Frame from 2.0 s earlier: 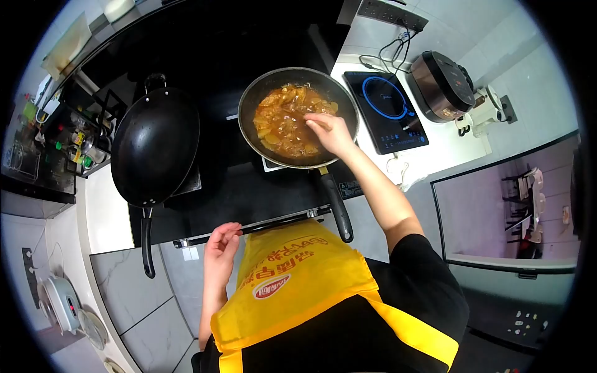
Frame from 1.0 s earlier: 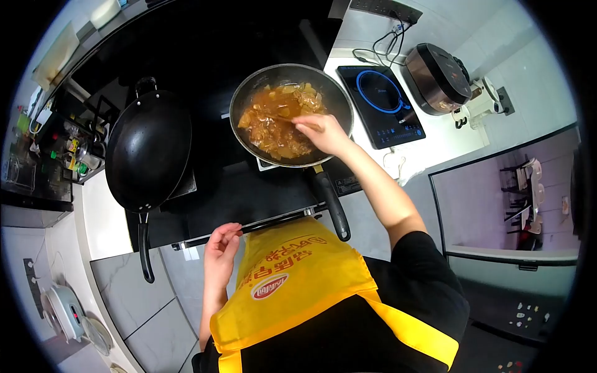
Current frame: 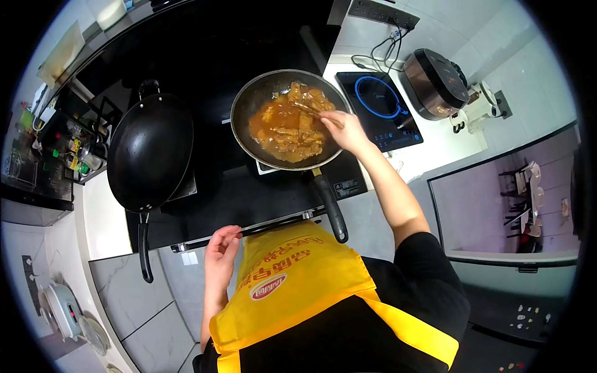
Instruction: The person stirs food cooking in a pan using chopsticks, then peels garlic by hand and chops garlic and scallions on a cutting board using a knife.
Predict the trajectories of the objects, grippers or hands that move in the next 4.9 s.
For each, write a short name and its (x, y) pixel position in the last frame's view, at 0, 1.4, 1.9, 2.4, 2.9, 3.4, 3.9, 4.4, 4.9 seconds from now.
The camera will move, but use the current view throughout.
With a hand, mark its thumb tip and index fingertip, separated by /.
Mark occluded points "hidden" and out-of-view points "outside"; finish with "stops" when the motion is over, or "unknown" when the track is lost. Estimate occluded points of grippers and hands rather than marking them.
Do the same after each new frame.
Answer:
wooden chopsticks: (315, 113) (299, 133) (339, 136) (294, 127) (325, 114) (293, 100) (303, 123) (328, 128) (314, 153)
right hand: (323, 121)/(322, 116) (296, 136)/(293, 130) (342, 143)/(339, 137) (296, 131)/(294, 126) (324, 113)/(322, 109) (299, 98)/(299, 96) (310, 124)/(309, 120) (335, 129)/(333, 126) (321, 149)/(318, 145)

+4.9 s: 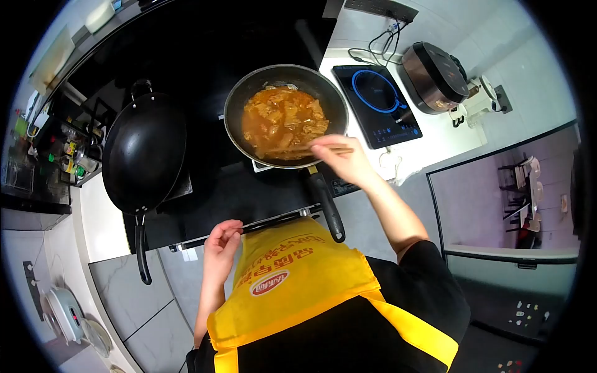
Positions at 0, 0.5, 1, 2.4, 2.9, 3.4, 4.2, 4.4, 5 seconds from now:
wooden chopsticks: (310, 151) (338, 135) (341, 137) (294, 104) (310, 100) (322, 122) (316, 145) (328, 141) (348, 151)
right hand: (316, 148)/(314, 143) (348, 126)/(346, 129) (351, 128)/(349, 130) (297, 102)/(297, 99) (319, 98)/(319, 96) (328, 125)/(329, 123) (322, 152)/(321, 144) (337, 149)/(337, 143) (352, 157)/(356, 151)

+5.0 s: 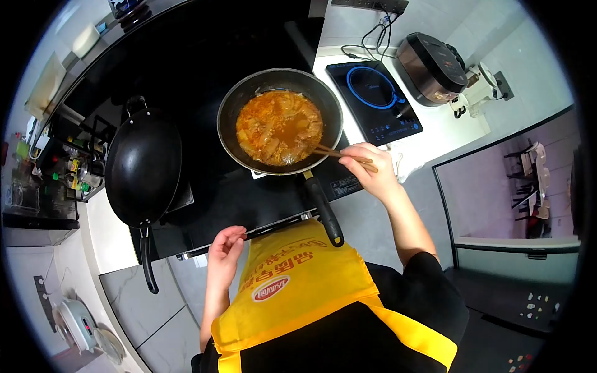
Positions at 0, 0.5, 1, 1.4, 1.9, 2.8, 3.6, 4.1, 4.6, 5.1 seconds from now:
wooden chopsticks: (340, 155) (345, 154) (335, 140) (323, 146) (324, 152) (313, 152) (308, 151) (308, 151) hidden hidden
left hand: (241, 241)/(241, 229) (243, 243)/(243, 232) (245, 243)/(245, 231) (246, 242)/(245, 230) (248, 240)/(247, 229) (246, 243)/(245, 232) (230, 241)/(231, 231) (236, 242)/(240, 233) (355, 257)/(358, 251) (445, 288)/(444, 287)
right hand: (343, 161)/(347, 154) (348, 159)/(351, 152) (341, 150)/(343, 140) (332, 164)/(334, 152) (330, 166)/(332, 153) (326, 176)/(325, 154) (345, 183)/(350, 154) (364, 251)/(375, 243) (397, 282)/(402, 275) (420, 332)/(421, 332)

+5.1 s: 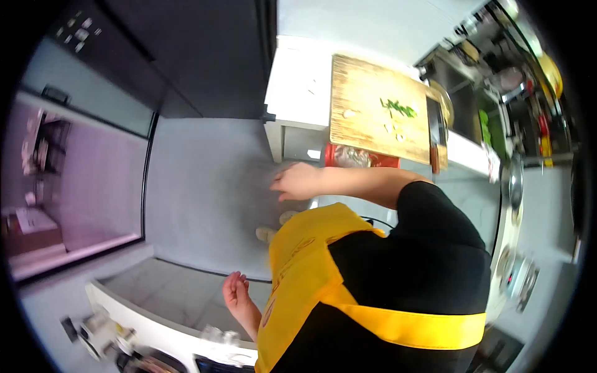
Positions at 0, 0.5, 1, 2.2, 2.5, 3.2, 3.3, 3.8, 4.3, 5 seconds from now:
cleaver with wooden handle: (436, 129) (436, 129) (436, 126) (388, 139) (386, 132) (385, 138) (382, 140) (375, 134) (417, 148) (416, 155)
garlic clove: hidden hidden hidden hidden (385, 124) hidden hidden hidden hidden (373, 118)
left hand: (238, 282)/(235, 274) (271, 167)/(274, 158) (391, 133)/(394, 125) (376, 125)/(380, 127) (376, 124)/(380, 126) (375, 130)/(377, 127) (373, 129)/(375, 127) (368, 125)/(371, 122) (378, 128)/(384, 129) (377, 151)/(383, 152)
right hand: (283, 202)/(277, 191) (402, 155)/(405, 151) (434, 151)/(441, 142) (397, 174)/(402, 167) (394, 165)/(399, 162) (389, 170)/(394, 169) (387, 173)/(392, 170) (380, 171)/(385, 168) (409, 172)/(403, 172) (407, 178)/(401, 180)

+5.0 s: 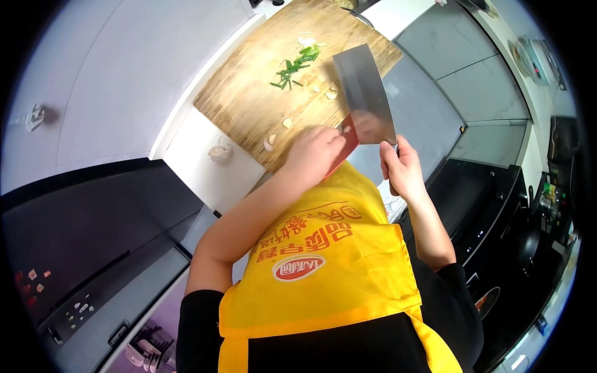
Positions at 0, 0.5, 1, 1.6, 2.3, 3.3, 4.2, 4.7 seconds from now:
cleaver with wooden handle: (366, 98) (360, 93) (364, 101) (335, 139) (332, 138) (356, 141) (371, 148) (328, 119)
garlic clove: (287, 122) hidden hidden hidden hidden hidden hidden (275, 139)
left hand: (328, 147)/(334, 141) (308, 108)/(308, 98) (314, 94)/(318, 90) (301, 124)/(303, 122) (294, 127)/(292, 123) (301, 124)/(300, 123) (298, 109)/(297, 98) (276, 150)/(270, 136)
right hand: (383, 143)/(380, 148) (379, 139)/(377, 144) (382, 147)/(380, 152) (365, 177)/(371, 175) (363, 178)/(366, 171) (384, 180)/(391, 181) (398, 186)/(400, 188) (367, 168)/(359, 147)

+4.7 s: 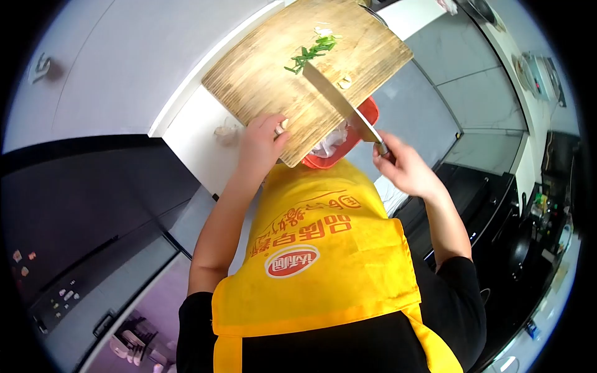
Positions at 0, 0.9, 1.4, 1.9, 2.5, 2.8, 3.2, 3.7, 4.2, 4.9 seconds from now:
cleaver with wooden handle: (343, 106) (320, 130) (342, 126) (338, 123) (327, 131) (342, 112) (337, 99) (345, 24) (297, 59) (273, 76)
garlic clove: (279, 130) hidden hidden hidden hidden hidden hidden hidden (283, 100) (283, 100)
garlic clove: (285, 123) (291, 121) (294, 119) (294, 116) (295, 113) (295, 112) (295, 112) (297, 116) (287, 133) (289, 126)
left hand: (285, 135)/(280, 119) (242, 136)/(232, 124) (288, 131)/(288, 116) (263, 117)/(266, 112) (242, 111)/(240, 105) (245, 112)/(242, 105) (271, 107)/(271, 101) (299, 121)/(300, 112) (290, 140)/(286, 136) (283, 121)/(279, 124)
right hand: (379, 158)/(371, 136) (365, 173)/(350, 156) (376, 174)/(369, 155) (377, 169)/(366, 154) (368, 175)/(352, 157) (370, 169)/(357, 152) (372, 155)/(363, 133) (360, 64)/(362, 47) (336, 100)/(330, 80) (317, 109)/(308, 95)

